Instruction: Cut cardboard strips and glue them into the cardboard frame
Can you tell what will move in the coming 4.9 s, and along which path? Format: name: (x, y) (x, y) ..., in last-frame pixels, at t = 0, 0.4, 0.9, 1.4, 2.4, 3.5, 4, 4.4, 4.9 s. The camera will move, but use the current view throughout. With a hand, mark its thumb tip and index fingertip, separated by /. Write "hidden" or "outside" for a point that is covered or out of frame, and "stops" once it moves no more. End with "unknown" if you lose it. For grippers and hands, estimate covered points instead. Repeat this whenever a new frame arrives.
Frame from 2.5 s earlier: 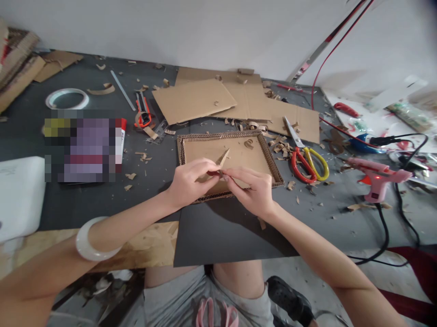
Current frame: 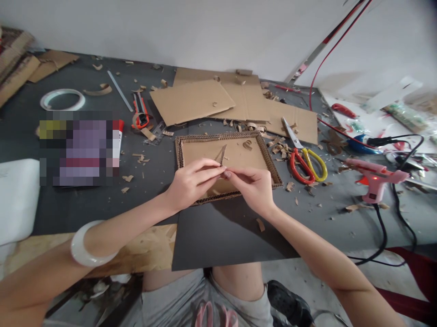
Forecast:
left hand: (217, 176)/(228, 171) (219, 177)/(227, 171) (217, 176)/(227, 172) (218, 176)/(226, 172) (220, 176)/(218, 179) (220, 175)/(221, 180) (219, 175)/(219, 180) (219, 175)/(218, 181) (219, 174)/(221, 179)
right hand: (226, 174)/(221, 170) (225, 175)/(222, 172) (225, 175)/(221, 172) (225, 175)/(221, 173) (226, 175)/(223, 176) (229, 175)/(223, 180) stops

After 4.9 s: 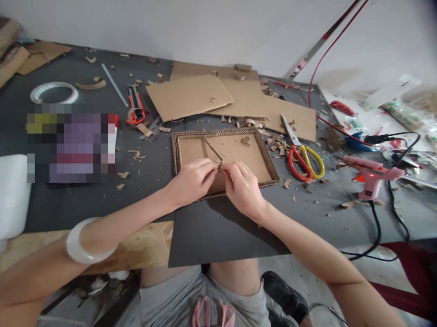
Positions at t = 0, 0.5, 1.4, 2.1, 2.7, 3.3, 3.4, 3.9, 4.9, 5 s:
thin cardboard strip: (215, 153) (219, 150) (217, 152) (217, 152) (221, 156) (223, 157) (222, 155) (223, 155) (228, 156) (227, 156)
right hand: (225, 171)/(220, 177) (226, 173)/(217, 174) (225, 174)/(222, 179) (227, 174)/(225, 177) (227, 173)/(226, 176) (224, 172)/(223, 177) (225, 172)/(223, 176) (226, 173)/(225, 176) stops

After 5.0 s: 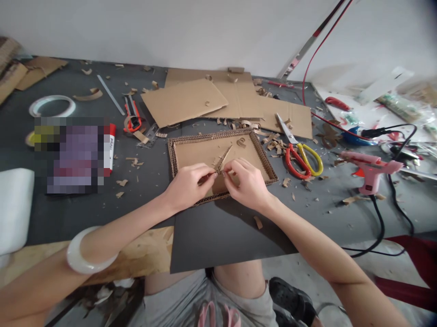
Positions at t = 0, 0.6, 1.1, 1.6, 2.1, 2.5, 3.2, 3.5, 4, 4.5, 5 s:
thin cardboard strip: (224, 159) (221, 163) (225, 162) (218, 159) (218, 161) (218, 162) (219, 161) (220, 161) (222, 161) (220, 161) (221, 172)
right hand: (227, 174)/(226, 177) (257, 152)/(248, 143) (223, 175)/(223, 175) (225, 175)/(222, 178) (224, 176)/(222, 180) (223, 179)/(221, 183) (227, 176)/(227, 182) (224, 177)/(222, 181) (228, 178)/(225, 182) (249, 155)/(248, 163) (229, 172)/(220, 167)

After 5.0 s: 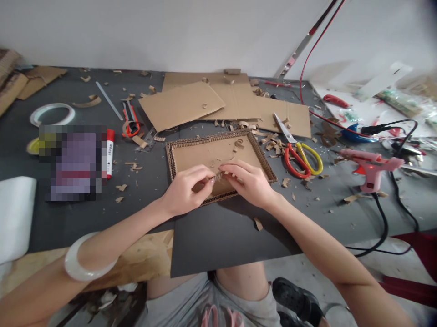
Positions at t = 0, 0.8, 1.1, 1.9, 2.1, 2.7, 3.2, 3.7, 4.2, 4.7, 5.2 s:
thin cardboard strip: (218, 174) (213, 175) (213, 176) (216, 179) (216, 180) (216, 180) (220, 172) (211, 158) (208, 160) (203, 160) (202, 155)
left hand: (213, 180)/(216, 182) (218, 180)/(214, 179) (216, 179)/(215, 180) (219, 185)/(217, 180) (217, 183)/(217, 182) (218, 184)/(217, 182) (209, 170)/(209, 175) (193, 147)/(192, 155) (219, 171)/(209, 162) (214, 168)/(205, 160) (214, 169)/(208, 163)
right hand: (227, 175)/(217, 170) (223, 180)/(213, 177) (223, 180)/(213, 178) (223, 179)/(216, 180) (225, 180)/(216, 183) (224, 181)/(218, 183) (228, 177)/(223, 169) (233, 170)/(228, 161) (224, 179)/(222, 178) (221, 183)/(214, 180) (217, 182)/(212, 187)

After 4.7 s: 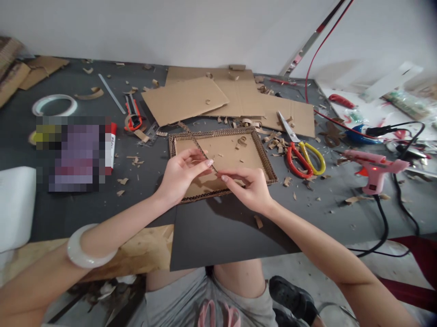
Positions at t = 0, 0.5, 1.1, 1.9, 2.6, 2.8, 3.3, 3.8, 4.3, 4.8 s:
right hand: (222, 179)/(215, 176) (219, 178)/(213, 183) (218, 179)/(212, 185) (219, 180)/(212, 186) (219, 180)/(212, 185) (218, 180)/(212, 184) (218, 181)/(212, 184) (220, 180)/(215, 187) stops

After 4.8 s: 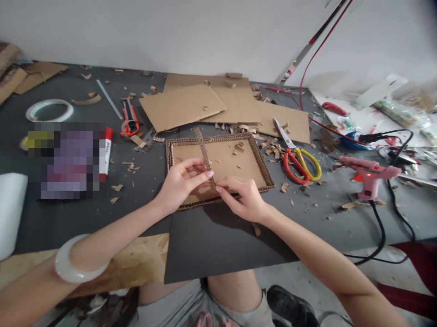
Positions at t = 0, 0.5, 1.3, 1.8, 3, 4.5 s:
thin cardboard strip: (206, 158) (207, 158) (208, 159) (208, 159) (224, 162) (224, 164)
left hand: (215, 174)/(209, 165) (216, 176)/(211, 166) (216, 175)/(211, 166) (217, 176)/(210, 166) (220, 186)/(221, 185) (214, 188)/(211, 195)
right hand: (219, 188)/(214, 194) (220, 191)/(215, 196) (220, 192)/(215, 195) (219, 192)/(216, 196) (225, 184)/(223, 191) (221, 188)/(222, 196)

